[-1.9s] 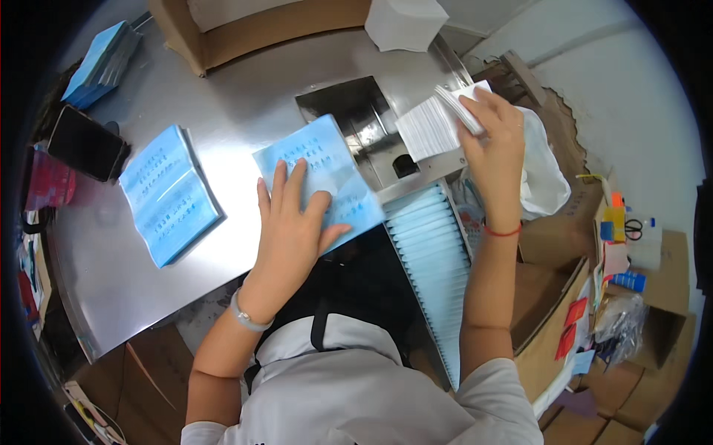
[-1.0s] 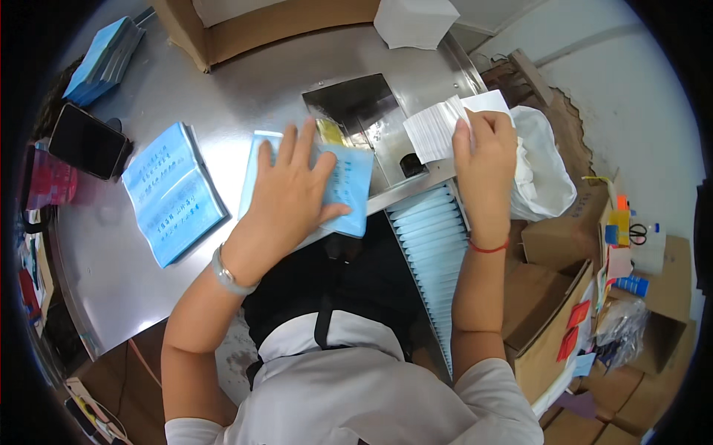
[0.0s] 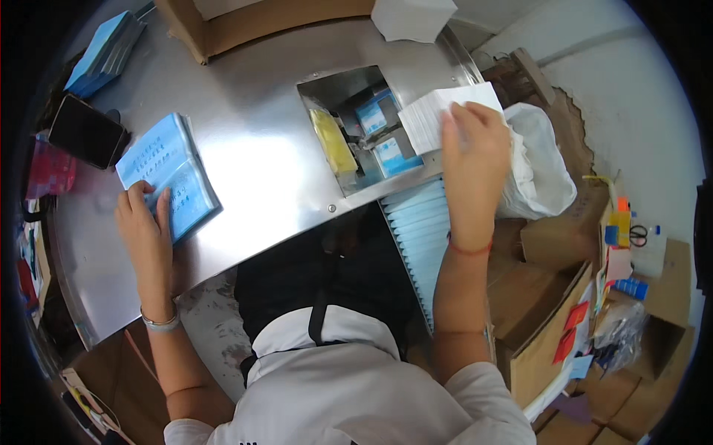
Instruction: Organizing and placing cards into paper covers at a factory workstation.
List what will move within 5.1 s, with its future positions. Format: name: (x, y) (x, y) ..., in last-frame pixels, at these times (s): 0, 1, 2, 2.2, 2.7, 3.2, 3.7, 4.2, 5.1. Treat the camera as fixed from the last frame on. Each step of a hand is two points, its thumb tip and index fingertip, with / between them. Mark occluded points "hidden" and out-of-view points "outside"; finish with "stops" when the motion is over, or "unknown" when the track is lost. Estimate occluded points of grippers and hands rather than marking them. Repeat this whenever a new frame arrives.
blue printed cover: (168, 178) (302, 171) hidden hidden hidden hidden hidden hidden hidden
blue printed cover: hidden (169, 181) (171, 173) (185, 174) (292, 179) (304, 170) (318, 173) (323, 181) hidden
blue printed cover: hidden hidden hidden hidden (166, 182) (166, 182) (166, 182) (166, 182) (321, 186)
white folded insert: hidden hidden hidden (449, 119) (294, 208) (272, 155) (334, 200) (325, 219) hidden
white folded insert: hidden hidden hidden hidden hidden hidden (448, 120) (339, 176) hidden
left hand: (166, 188)/(150, 179) (313, 203)/(302, 168) (178, 190)/(158, 178) (181, 186)/(167, 181) (275, 220)/(271, 184) (323, 192)/(304, 160) (301, 206)/(298, 171) (303, 211)/(328, 165) (320, 220)/(312, 200)
right hand: (438, 115)/(445, 108) (444, 127)/(445, 109) (428, 120)/(430, 114) (439, 126)/(446, 111) (312, 217)/(294, 198) (435, 129)/(441, 114) (443, 134)/(447, 116) (332, 192)/(320, 175) (460, 132)/(463, 124)

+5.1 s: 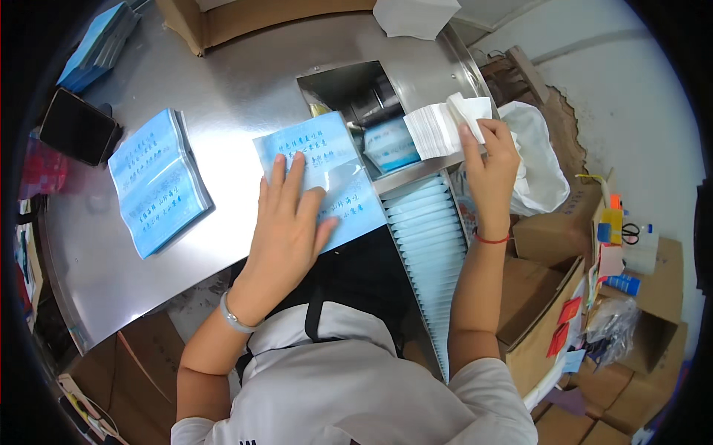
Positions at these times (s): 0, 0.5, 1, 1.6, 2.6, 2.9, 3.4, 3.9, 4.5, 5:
blue printed cover: (321, 181) (299, 179) (313, 169) (334, 179) hidden hidden hidden hidden hidden hidden
blue printed cover: (158, 181) (158, 181) (158, 181) (158, 181) (322, 171) (312, 174) (314, 172) (313, 174) (315, 174) (310, 168)
white folded insert: (467, 117) (302, 207) (289, 132) (349, 209) hidden hidden hidden hidden hidden hidden
white folded insert: hidden hidden hidden hidden (463, 120) (438, 118) (443, 121) (442, 124) (442, 121) (315, 164)
left hand: (318, 216)/(311, 196) (285, 220)/(280, 178) (305, 209)/(303, 165) (319, 210)/(314, 176) (332, 211)/(318, 192) (307, 211)/(301, 192) (308, 214)/(305, 195) (309, 214)/(301, 193) (303, 218)/(300, 189) (297, 211)/(302, 183)
right hand: (462, 129)/(465, 121) (315, 217)/(294, 199) (437, 129)/(442, 117) (434, 155)/(429, 131) (444, 133)/(449, 115) (417, 131)/(433, 108) (431, 127)/(444, 112) (436, 131)/(448, 115) (440, 145)/(440, 121) (385, 158)/(372, 142)

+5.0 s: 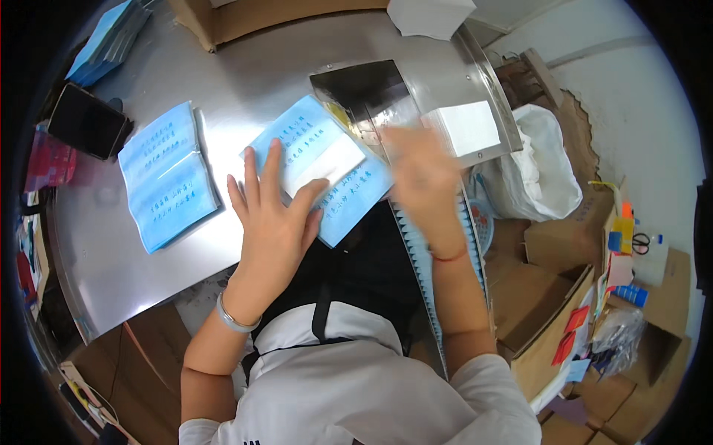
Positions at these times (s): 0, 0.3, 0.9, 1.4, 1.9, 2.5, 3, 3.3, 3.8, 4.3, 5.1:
blue printed cover: (317, 169) (313, 162) (344, 145) hidden hidden hidden hidden hidden hidden hidden hidden
blue printed cover: (168, 175) (168, 175) (168, 175) (195, 165) (325, 178) (316, 169) (323, 167) (338, 126) hidden hidden hidden
blue printed cover: hidden hidden hidden hidden (166, 181) (166, 181) (166, 181) (166, 181) (274, 164) (316, 177) (327, 173)
white folded insert: (323, 165) (286, 137) hidden hidden hidden hidden hidden hidden hidden hidden hidden
white folded insert: hidden hidden hidden (437, 122) (395, 149) (298, 138) hidden hidden hidden hidden hidden
white folded insert: hidden hidden hidden hidden hidden (437, 119) (319, 215) (353, 143) hidden hidden hidden
white folded insert: hidden hidden hidden hidden hidden hidden hidden hidden (435, 125) (373, 149) (339, 204)
white folded insert: hidden hidden hidden hidden hidden hidden hidden hidden hidden (449, 130) (444, 114)
left hand: (305, 212)/(309, 185) (322, 190)/(316, 153) (339, 203)/(369, 154) (197, 177)/(180, 178) (301, 219)/(304, 179) (310, 213)/(317, 174) (300, 204)/(311, 158) (357, 220)/(382, 173) (266, 187)/(244, 179) (291, 218)/(293, 177) (328, 222)/(313, 173)
right hand: (394, 161)/(381, 143) (444, 138)/(449, 122) (349, 155)/(342, 142) (436, 132)/(443, 118) (417, 168)/(404, 143) (437, 127)/(442, 114) (355, 200)/(334, 177) (352, 139)/(354, 139) (435, 134)/(439, 121) (392, 188)/(388, 159) (444, 148)/(449, 127)

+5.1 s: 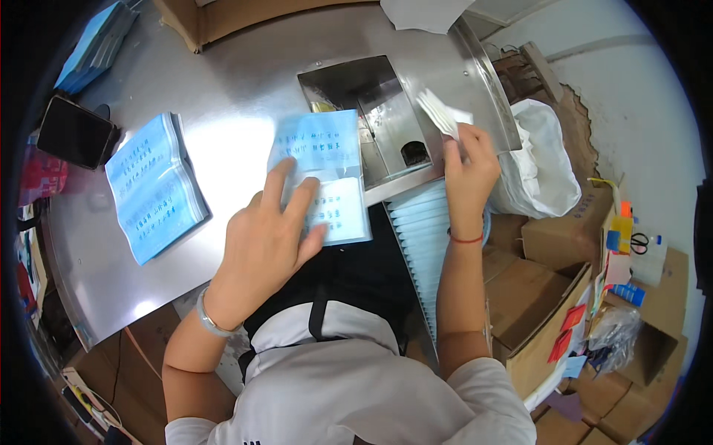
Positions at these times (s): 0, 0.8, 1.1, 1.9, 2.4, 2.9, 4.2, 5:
blue printed cover: (156, 186) (156, 186) (160, 189) (296, 174) (303, 170) (322, 170) hidden hidden
blue printed cover: hidden hidden hidden (158, 189) (158, 189) (158, 189) (297, 180) (328, 179)
thick stack of white sheets: (423, 13) (423, 13) (425, 45) (457, 121) stops
white folded insert: hidden hidden hidden (293, 177) (269, 149) (330, 213) hidden hidden
white folded insert: hidden hidden hidden hidden (456, 105) (339, 155) hidden hidden
white folded insert: hidden hidden hidden hidden hidden hidden (289, 159) (340, 210)
left hand: (322, 228)/(305, 178) (175, 208)/(157, 173) (155, 211)/(140, 201) (295, 218)/(294, 199) (327, 191)/(310, 152) (314, 211)/(342, 164) (301, 220)/(299, 198) (280, 208)/(281, 159)
right hand: (442, 151)/(448, 129) (392, 14)/(403, 26) (426, 24)/(436, 31) (322, 182)/(307, 163) (458, 124)/(460, 108) (328, 174)/(322, 153) (393, 150)/(387, 132) (307, 262)/(293, 230)

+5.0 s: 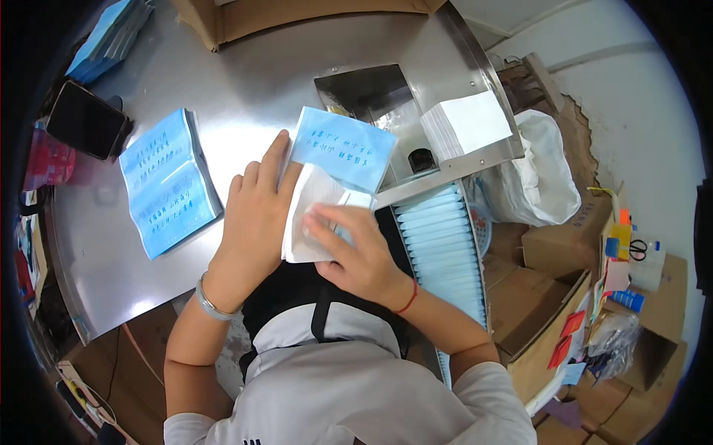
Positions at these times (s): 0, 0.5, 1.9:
blue printed cover: (169, 182) (169, 182) (305, 179)
white folded insert: (348, 209) (319, 199) hidden
white folded insert: (312, 215) (339, 221) hidden
left hand: (288, 205)/(292, 158) (297, 205)/(292, 160) (289, 212)/(279, 188)
right hand: (315, 259)/(303, 226) (375, 227)/(365, 197) (325, 203)/(310, 184)

